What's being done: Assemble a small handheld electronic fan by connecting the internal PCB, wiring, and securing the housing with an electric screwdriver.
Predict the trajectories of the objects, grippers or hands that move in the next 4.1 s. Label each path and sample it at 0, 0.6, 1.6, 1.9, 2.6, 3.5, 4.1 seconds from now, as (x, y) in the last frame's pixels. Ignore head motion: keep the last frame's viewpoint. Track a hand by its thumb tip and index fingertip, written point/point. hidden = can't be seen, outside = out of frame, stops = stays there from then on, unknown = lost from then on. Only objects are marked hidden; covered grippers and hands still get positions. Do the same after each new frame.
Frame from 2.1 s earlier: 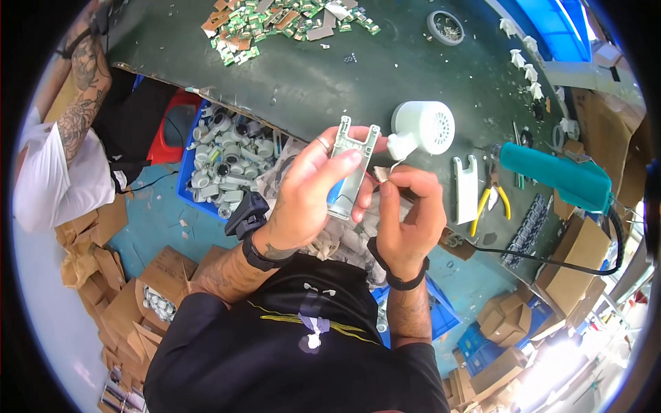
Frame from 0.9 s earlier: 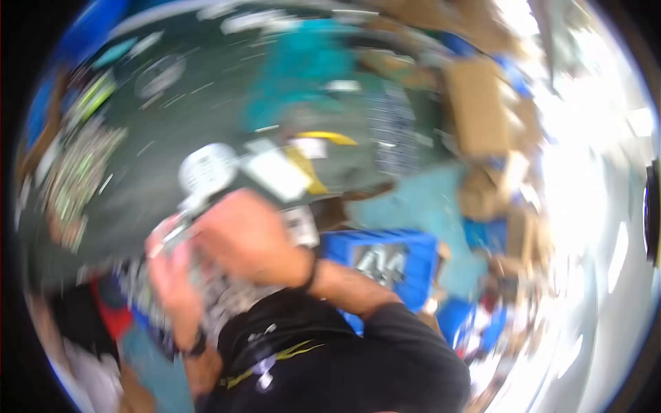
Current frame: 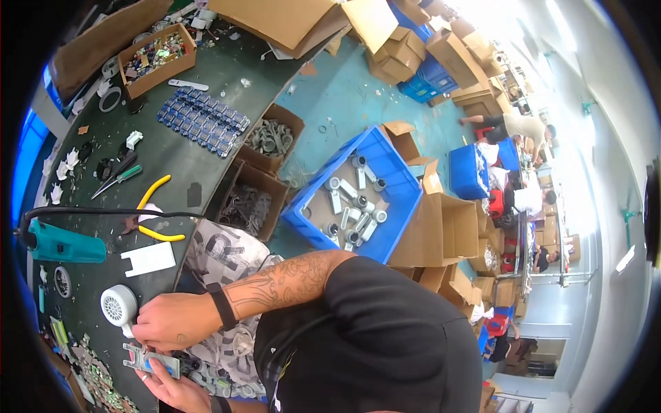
white round fan head: (119, 306) (125, 299) (125, 305) (126, 305) (122, 308) (126, 309) (135, 312)
white fan handle with blue battery: (153, 361) (159, 349) (165, 357) (167, 357) (164, 362) (158, 367) (159, 359)
small wired circuit board: hidden (157, 339) (159, 342) (160, 343) (151, 354) stops
left hand: (148, 361)/(137, 356) (162, 346)/(138, 337) (167, 349)/(141, 343) (167, 350)/(141, 342) (168, 353)/(140, 343) (157, 356)/(144, 345) (147, 359)/(144, 340)
right hand: (156, 349)/(154, 338) (163, 331)/(152, 334) (164, 333)/(151, 339) (164, 335)/(152, 340) (154, 342)/(146, 346) (159, 351)/(151, 335) (150, 317)/(107, 299)

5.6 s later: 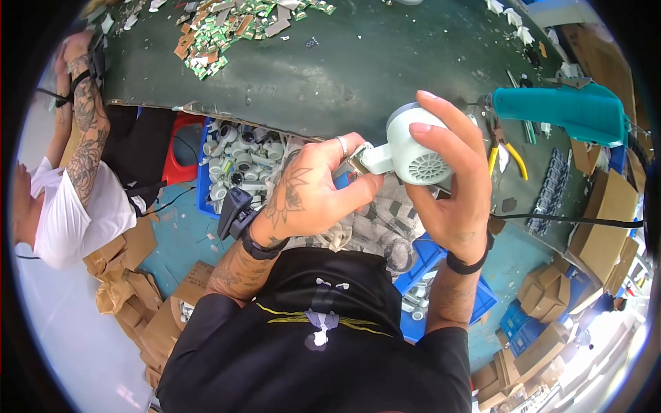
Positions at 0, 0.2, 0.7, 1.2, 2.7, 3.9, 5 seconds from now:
white round fan head: (418, 145) (415, 146) (385, 101) (378, 93) (371, 93) (375, 93) (367, 97)
white fan handle with blue battery: (348, 169) (347, 173) (365, 185) (380, 178) (380, 174) (386, 176) (379, 176)
white handle cover: (471, 155) (471, 155) (471, 155) (471, 155) (471, 155) (462, 154) (387, 173)
small wired circuit board: (357, 162) (358, 168) (377, 164) (387, 157) hidden (385, 156) hidden
left hand: (376, 180)/(373, 172) (377, 189)/(374, 173) (369, 150)/(395, 149) (370, 139)/(400, 137) (370, 142)/(395, 135) (359, 135)/(401, 131) (376, 139)/(402, 134)
right hand: (407, 170)/(411, 125) (416, 176)/(402, 121) (421, 163)/(440, 116) (390, 186)/(396, 175) (381, 192)/(391, 163) (452, 169)/(471, 153) (376, 198)/(389, 163)

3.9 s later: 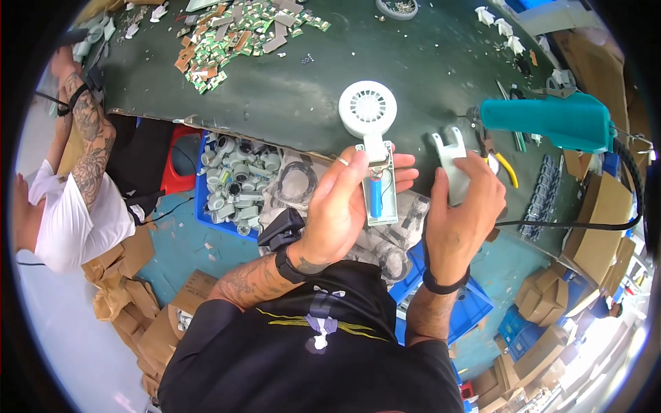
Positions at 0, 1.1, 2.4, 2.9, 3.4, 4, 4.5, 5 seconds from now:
white round fan head: (368, 108) (360, 112) (339, 101) (382, 108) (345, 111) (326, 109) (314, 53) (400, 26)
white fan handle with blue battery: (379, 188) (372, 188) (363, 178) (360, 165) (324, 180) (313, 180) (310, 119) (383, 76)
white handle cover: (452, 165) (380, 185) hidden (367, 164) (324, 181) (309, 181) (308, 115) (388, 75)
teal electric screwdriver: (545, 119) (545, 119) (545, 119) (545, 119) (540, 123) outside (512, 27) (512, 83)
left hand: (353, 149)/(393, 144) (368, 153)/(394, 147) (329, 136)/(365, 130) (372, 170)/(374, 143) (335, 168)/(355, 154) (317, 162)/(341, 152) (340, 121)/(335, 95) (401, 89)/(384, 61)
right hand: (444, 180)/(461, 164) (369, 208)/(381, 176) (348, 215)/(366, 209) (526, 189)/(535, 158) (595, 163)/(530, 68) outside (508, 3)/outside (519, 65)/(486, 29)

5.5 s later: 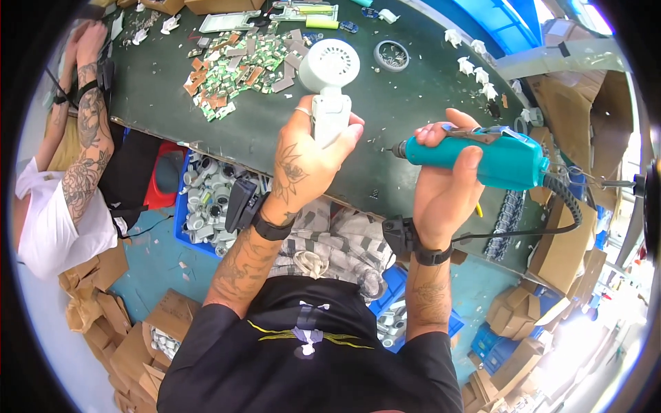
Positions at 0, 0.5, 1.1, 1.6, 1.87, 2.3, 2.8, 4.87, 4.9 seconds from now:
white round fan head: (329, 67) (370, 112) (367, 130) (370, 137) (376, 139) (378, 139) (381, 140) (368, 132) (371, 133)
white fan handle with blue battery: (329, 122) (345, 166) (343, 183) (346, 189) (350, 189) stops
white handle cover: (332, 124) (349, 169) (345, 187) (348, 193) (354, 192) stops
teal electric screwdriver: (475, 156) (488, 188) (487, 200) (486, 211) (482, 215) (479, 216) (473, 219) (479, 231) (478, 231)
left hand: (355, 128)/(343, 109) (363, 181)/(362, 146) (367, 201)/(364, 170) (367, 204)/(362, 174) (367, 200)/(359, 175) unknown
right hand: (473, 150)/(453, 111) (525, 204)/(481, 139) unknown

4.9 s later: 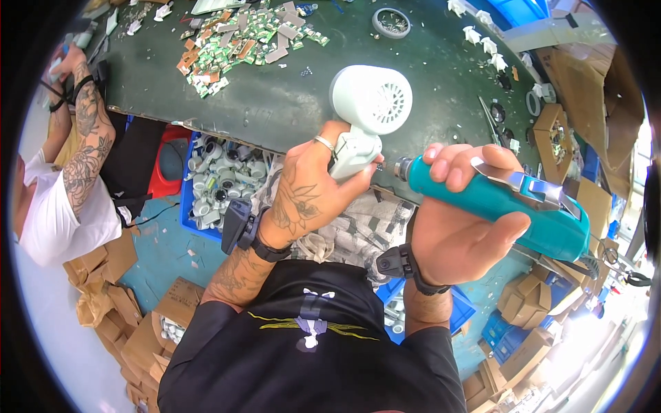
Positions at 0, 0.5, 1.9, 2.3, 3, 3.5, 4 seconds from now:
white round fan head: (372, 99) (378, 105) (373, 99) (371, 97) (382, 118) (387, 124) (385, 125)
white fan handle with blue battery: (353, 155) (357, 159) (351, 156) (350, 154) (366, 174) (371, 176) (367, 172)
white handle cover: (356, 159) (361, 163) (354, 160) (352, 158) (375, 172) stops
teal electric screwdriver: (496, 200) (493, 196) (499, 199) (499, 197) (486, 243) (477, 254) (471, 245)
left hand: (368, 164)/(359, 135) (368, 167)/(358, 144) (367, 167)/(363, 138) (372, 169)/(366, 136) (380, 169)/(385, 161) (386, 176)/(385, 168) (382, 177)/(375, 173)
right hand: (533, 243)/(495, 144) (530, 235)/(485, 139) (542, 244)/(495, 141) (538, 237)/(497, 141) (516, 333)/(523, 202) (479, 336)/(482, 214) (484, 325)/(458, 215)

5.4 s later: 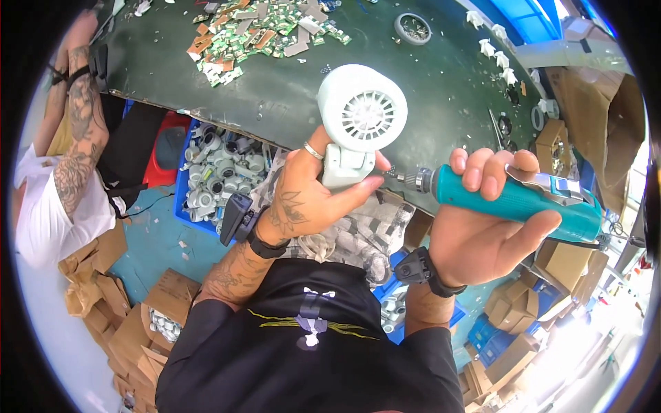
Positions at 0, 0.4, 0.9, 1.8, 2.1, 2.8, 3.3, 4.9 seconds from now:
white round fan head: (362, 107) (356, 102) (359, 103) (373, 114) (372, 113) (379, 117) (376, 111) (381, 133)
white fan handle with blue battery: (345, 168) (343, 166) (345, 166) (361, 168) (360, 168) (363, 171) (356, 164) (356, 190)
white handle cover: (346, 174) (343, 173) (345, 173) (367, 171) (367, 170) (372, 172) (363, 162) hidden
teal electric screwdriver: (514, 199) (513, 211) (511, 218) (492, 255) (491, 253) (484, 259) (499, 244) (518, 142)
left hand: (374, 180)/(368, 131) (374, 178)/(366, 139) (375, 178)/(367, 140) (387, 173)/(380, 158) (387, 173)/(380, 158) (389, 177)/(379, 158) (374, 164)/(374, 156) (360, 187)/(369, 154)
right hand: (560, 234)/(529, 151) (554, 253)/(528, 168) (551, 261)/(526, 175) (503, 332)/(519, 219) (499, 331)/(513, 215) (482, 325)/(471, 229) (510, 304)/(502, 212) (426, 164)/(429, 143)

